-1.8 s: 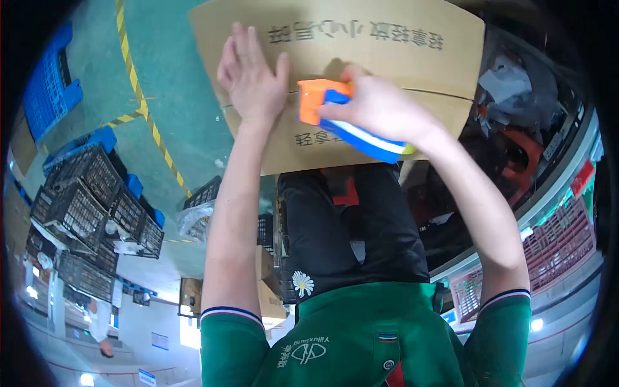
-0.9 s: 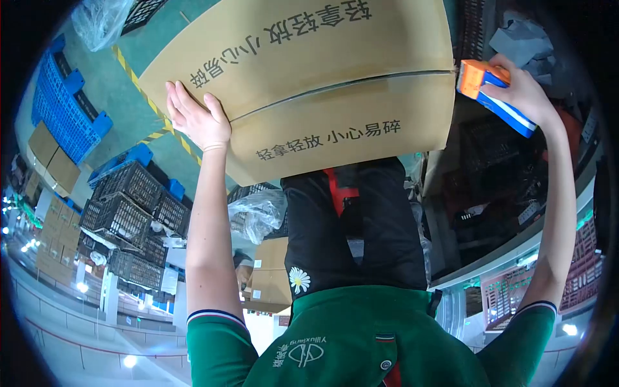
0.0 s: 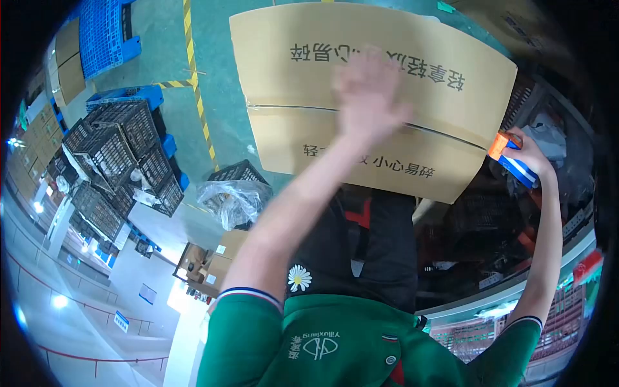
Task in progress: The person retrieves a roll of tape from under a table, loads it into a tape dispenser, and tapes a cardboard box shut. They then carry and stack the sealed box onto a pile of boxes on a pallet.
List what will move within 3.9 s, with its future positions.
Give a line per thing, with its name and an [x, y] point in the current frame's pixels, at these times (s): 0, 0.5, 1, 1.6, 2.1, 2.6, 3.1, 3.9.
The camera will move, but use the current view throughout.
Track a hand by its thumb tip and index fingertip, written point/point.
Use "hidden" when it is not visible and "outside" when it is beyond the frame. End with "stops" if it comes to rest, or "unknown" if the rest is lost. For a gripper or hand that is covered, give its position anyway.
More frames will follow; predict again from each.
orange and blue tape dispenser with yellow tape roll: [513, 159] [503, 146] [485, 149] [492, 147] [524, 314] [550, 318] hidden hidden
left hand: [407, 105]/[391, 63] [472, 141]/[477, 100] [471, 138]/[476, 97] [467, 134]/[481, 100] [473, 146]/[491, 125] [456, 170]/[483, 164] [444, 165]/[473, 157] [250, 83]/[252, 85]
right hand: [505, 151]/[506, 135] [495, 143]/[491, 125] [463, 144]/[478, 124] [492, 147]/[502, 144] [497, 339]/[530, 318] [535, 317]/[553, 328] unknown

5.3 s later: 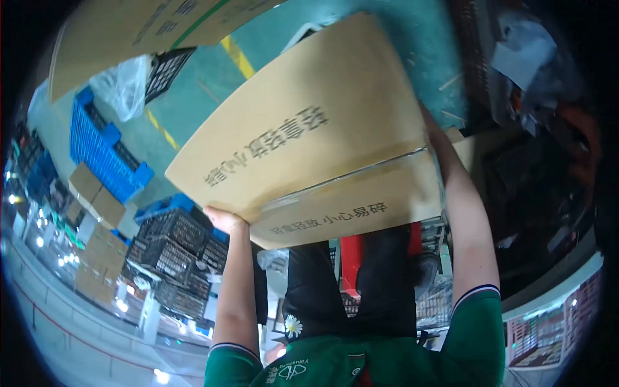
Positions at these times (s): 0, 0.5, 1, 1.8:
left hand: [204, 207]/[213, 197] [204, 210]/[212, 202] [209, 208]/[220, 204] [165, 169]/[171, 156]
right hand: [401, 101]/[396, 100] [408, 110]/[404, 113] [447, 158]/[435, 150] [454, 164]/[444, 160]

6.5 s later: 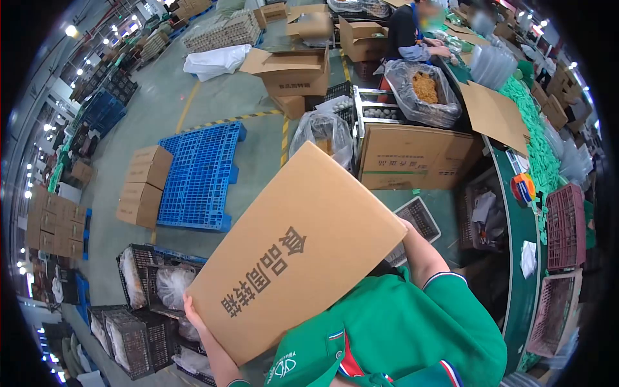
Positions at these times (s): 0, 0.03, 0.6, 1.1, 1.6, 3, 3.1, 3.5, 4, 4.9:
brown cardboard box with Chinese print: [290, 250] [291, 249] [260, 198] [221, 177] [217, 148] [198, 97] [196, 95] [192, 82] [169, 68] [170, 66]
left hand: [194, 297]/[195, 286] [195, 297]/[196, 287] [169, 263]/[169, 254] [154, 241]/[156, 235] [147, 185]/[152, 180] [144, 128]/[147, 130] [144, 126]/[147, 129] [143, 108]/[145, 108] [121, 84]/[121, 85] [140, 60]/[138, 65]
right hand: [371, 207]/[364, 214] [371, 207]/[364, 214] [325, 154]/[318, 162] [278, 128]/[275, 138] [281, 124]/[277, 132] [240, 70]/[242, 78] [237, 68]/[239, 75] [220, 61]/[220, 67] unknown

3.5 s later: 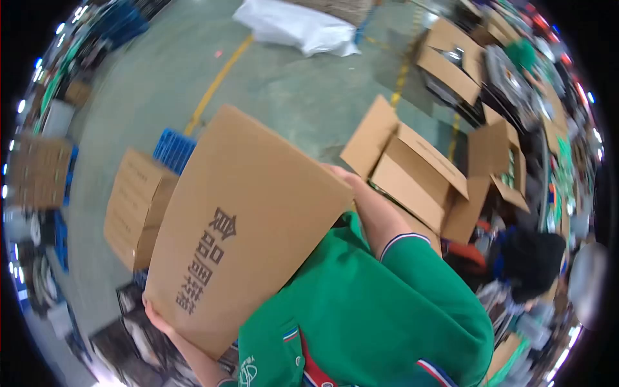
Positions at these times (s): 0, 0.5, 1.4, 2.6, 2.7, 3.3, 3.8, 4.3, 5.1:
brown cardboard box with Chinese print: [242, 227] [189, 145] [200, 102] [168, 37] [161, 33] [165, 35] [158, 70] [157, 84] [152, 86]
left hand: [137, 279]/[139, 268] [62, 262]/[63, 251] [75, 166]/[77, 173] [134, 73]/[133, 75] [125, 69]/[124, 71] [118, 78]/[119, 85] [141, 104]/[144, 108] [146, 119]/[150, 120] [131, 78]/[125, 90]

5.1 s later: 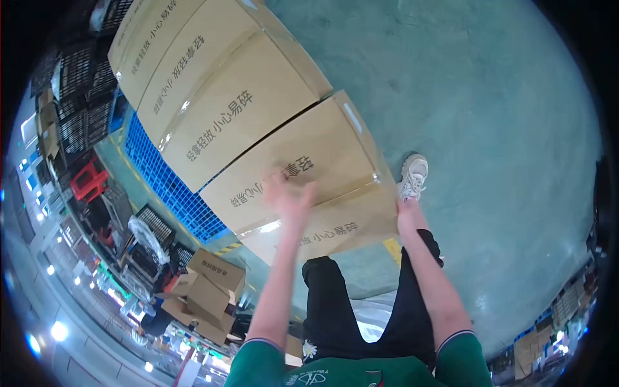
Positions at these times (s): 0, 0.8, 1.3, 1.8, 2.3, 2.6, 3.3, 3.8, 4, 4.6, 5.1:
brown cardboard box with Chinese print: [309, 184] [304, 184] [321, 162] [321, 162] [321, 162] [321, 162] [321, 162] [321, 162] [285, 192] [293, 187] [286, 194]
right hand: [401, 202]/[404, 207] [398, 220]/[403, 217] [433, 178]/[431, 174] [404, 55]/[406, 59] [384, 40]/[375, 47] [384, 31]/[372, 42] [385, 33]/[374, 43] [355, 108]/[365, 113] [326, 124]/[347, 123] [316, 127]/[345, 127] [312, 132]/[330, 132]

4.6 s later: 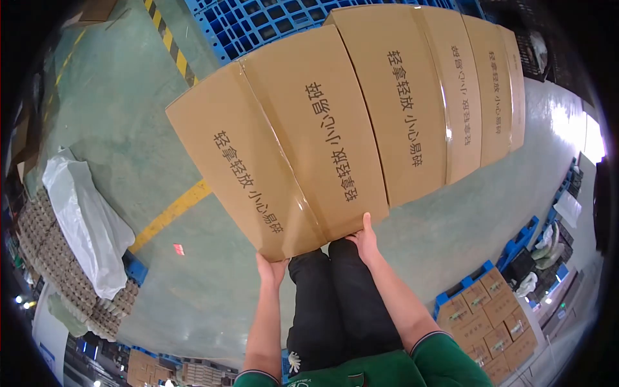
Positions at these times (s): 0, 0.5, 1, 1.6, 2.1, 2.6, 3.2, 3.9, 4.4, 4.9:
left hand: [257, 251]/[266, 244] [257, 251]/[265, 244] [255, 249]/[264, 243] [252, 246]/[261, 239] [283, 264]/[282, 256] [238, 346]/[242, 339] unknown
right hand: [368, 214]/[351, 215] [368, 213]/[354, 211] [368, 210]/[355, 209] [367, 209]/[351, 209] [343, 277]/[353, 260] [336, 335]/[339, 325] [363, 315]/[363, 312] [271, 322]/[277, 314] unknown

